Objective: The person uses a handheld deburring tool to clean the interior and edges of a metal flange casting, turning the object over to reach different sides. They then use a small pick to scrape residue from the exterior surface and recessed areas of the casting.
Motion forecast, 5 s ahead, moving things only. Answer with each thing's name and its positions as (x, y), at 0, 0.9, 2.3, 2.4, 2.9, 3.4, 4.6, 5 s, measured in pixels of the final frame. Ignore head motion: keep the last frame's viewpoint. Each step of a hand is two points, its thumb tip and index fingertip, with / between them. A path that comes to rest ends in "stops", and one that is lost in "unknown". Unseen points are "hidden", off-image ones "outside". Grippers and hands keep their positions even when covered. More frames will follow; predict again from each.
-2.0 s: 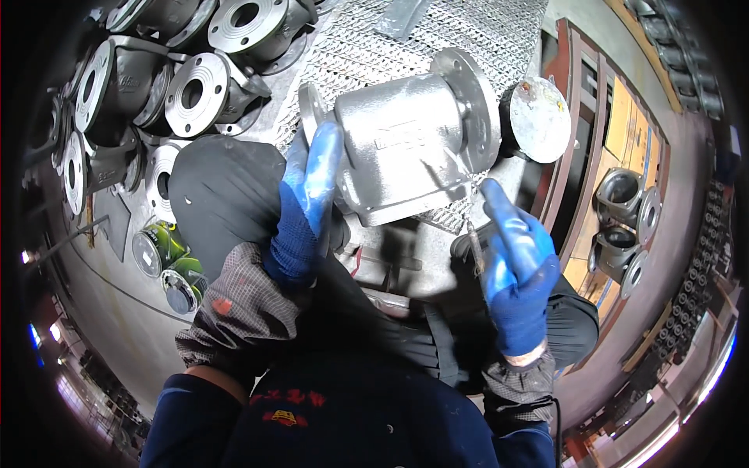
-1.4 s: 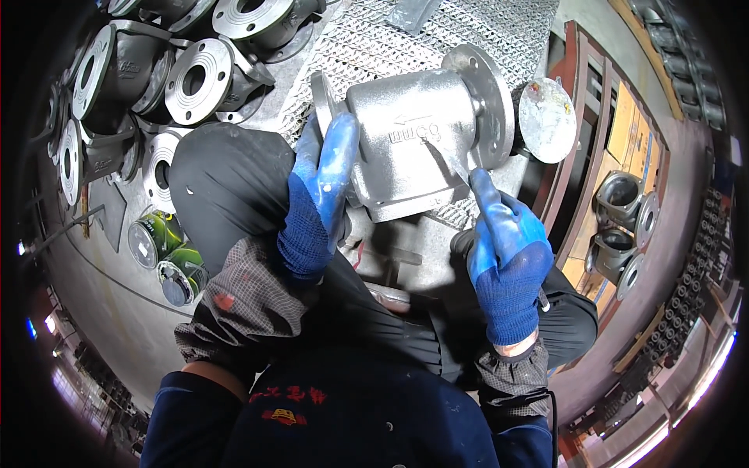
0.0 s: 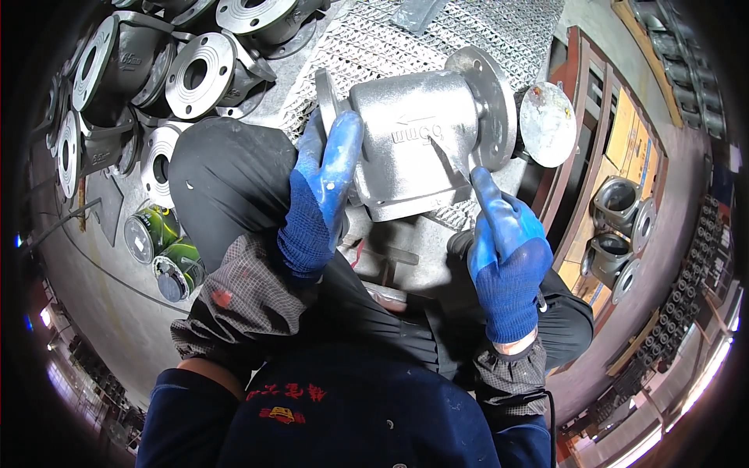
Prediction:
thin metal scraping tool: (467, 177) (474, 172) (472, 149) (469, 149) (469, 150) (472, 185) (469, 166) (467, 165)
left hand: (346, 146)/(338, 107) (349, 142)/(338, 109) (353, 127)/(360, 111) (354, 130)/(357, 112) (354, 125)/(360, 110) (366, 161)/(354, 118) (352, 142)/(353, 114) (346, 129)/(353, 116)
right hand: (495, 217)/(487, 174) (496, 221)/(493, 172) (514, 182)/(508, 170) (504, 175)/(509, 171) (517, 181)/(492, 156) (498, 231)/(493, 181) (500, 202)/(491, 165) (493, 207)/(488, 167)

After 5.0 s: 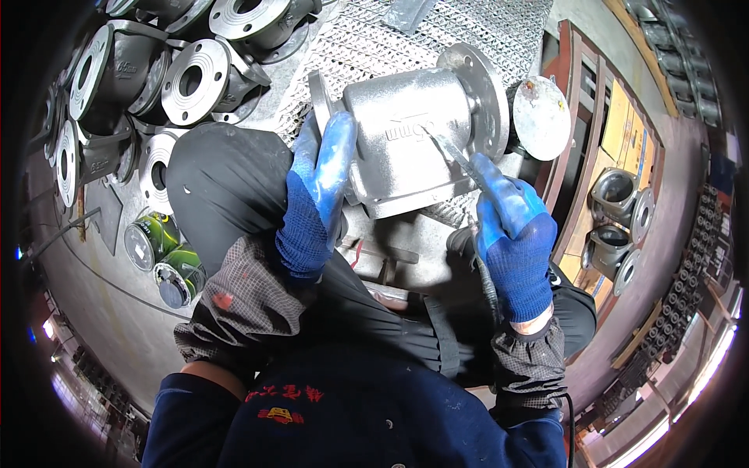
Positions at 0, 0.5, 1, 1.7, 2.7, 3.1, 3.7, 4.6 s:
silver flanged valve casting: (407, 133) (408, 133) (408, 133) (408, 133) (421, 105) stops
thin metal scraping tool: (462, 160) (463, 160) (460, 160) (451, 160) (487, 110) (482, 105) (481, 108) (479, 112)
left hand: (340, 128)/(347, 116) (353, 150)/(337, 105) (342, 143)/(340, 113) (348, 139)/(344, 108) (375, 47)/(361, 51) (369, 51)/(350, 47) (376, 50)/(359, 44) (373, 50)/(356, 47)
right hand: (490, 201)/(483, 162) (491, 202)/(483, 162) (491, 206)/(482, 164) (481, 208)/(464, 164) (537, 147)/(509, 112) (532, 138)/(504, 106) (529, 140)/(502, 106) (535, 142)/(497, 105)

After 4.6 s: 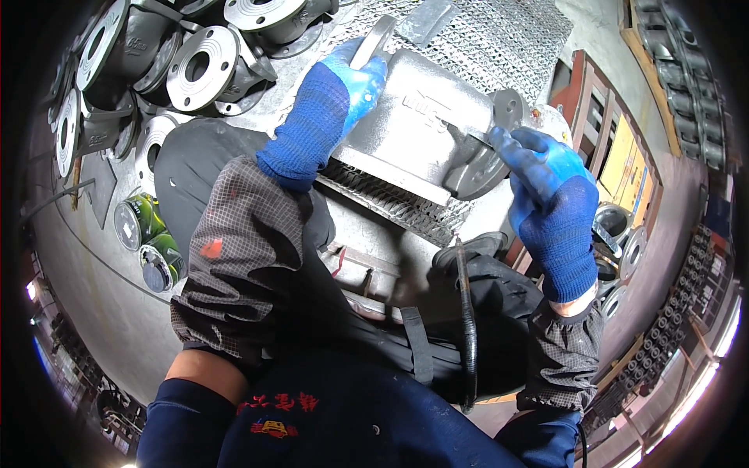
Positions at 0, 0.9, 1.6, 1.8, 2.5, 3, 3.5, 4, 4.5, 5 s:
thin metal scraping tool: (481, 137) (483, 139) (488, 142) (482, 140) (474, 164) (455, 175) (452, 171) (468, 175) (464, 175) (460, 172)
left hand: (382, 60)/(366, 54) (387, 58)/(380, 56) (389, 66)/(374, 63) (381, 65)/(374, 62) (379, 66)/(375, 59) (376, 86)/(356, 71) stops
right hand: (533, 174)/(499, 133) (531, 177)/(500, 136) (535, 186)/(504, 139) (532, 183)/(498, 134) (503, 217)/(496, 172) (482, 223)/(475, 180) (481, 218)/(473, 177) (490, 228)/(487, 183) (490, 224)/(484, 181) (489, 223)/(482, 179)

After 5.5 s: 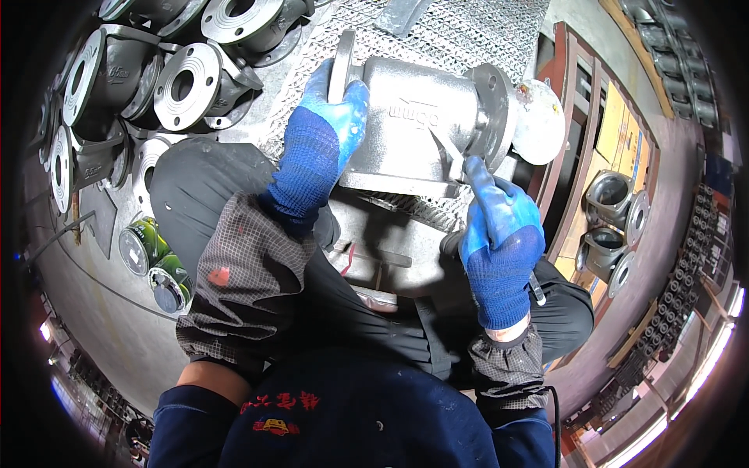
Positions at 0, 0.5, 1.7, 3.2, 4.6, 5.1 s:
silver flanged valve casting: (415, 122) (415, 122) (415, 123) (405, 121) (396, 147) (405, 148)
thin metal scraping tool: (458, 156) (459, 156) (465, 162) (516, 115) (489, 267) (526, 169)
left hand: (364, 83)/(346, 70) (364, 82)/(339, 69) (362, 81)/(341, 69) (342, 77)/(347, 71) (318, 102)/(334, 94) (323, 156)/(330, 107)
right hand: (480, 204)/(476, 162) (482, 205)/(479, 159) (489, 210)/(487, 162) (499, 124)/(483, 118) (487, 291)/(488, 264) (531, 200)/(534, 175)

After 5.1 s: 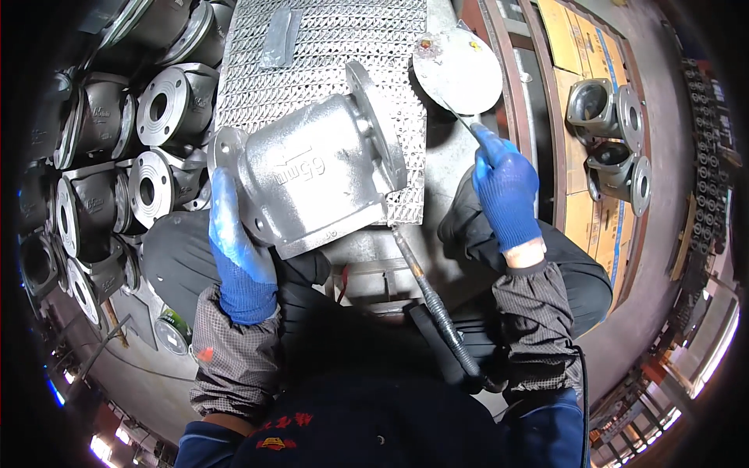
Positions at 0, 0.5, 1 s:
thin metal scraping tool: (466, 124) (452, 105) (448, 104)
right hand: (487, 153)/(477, 125) (470, 130)/(460, 106) (465, 126)/(456, 105)

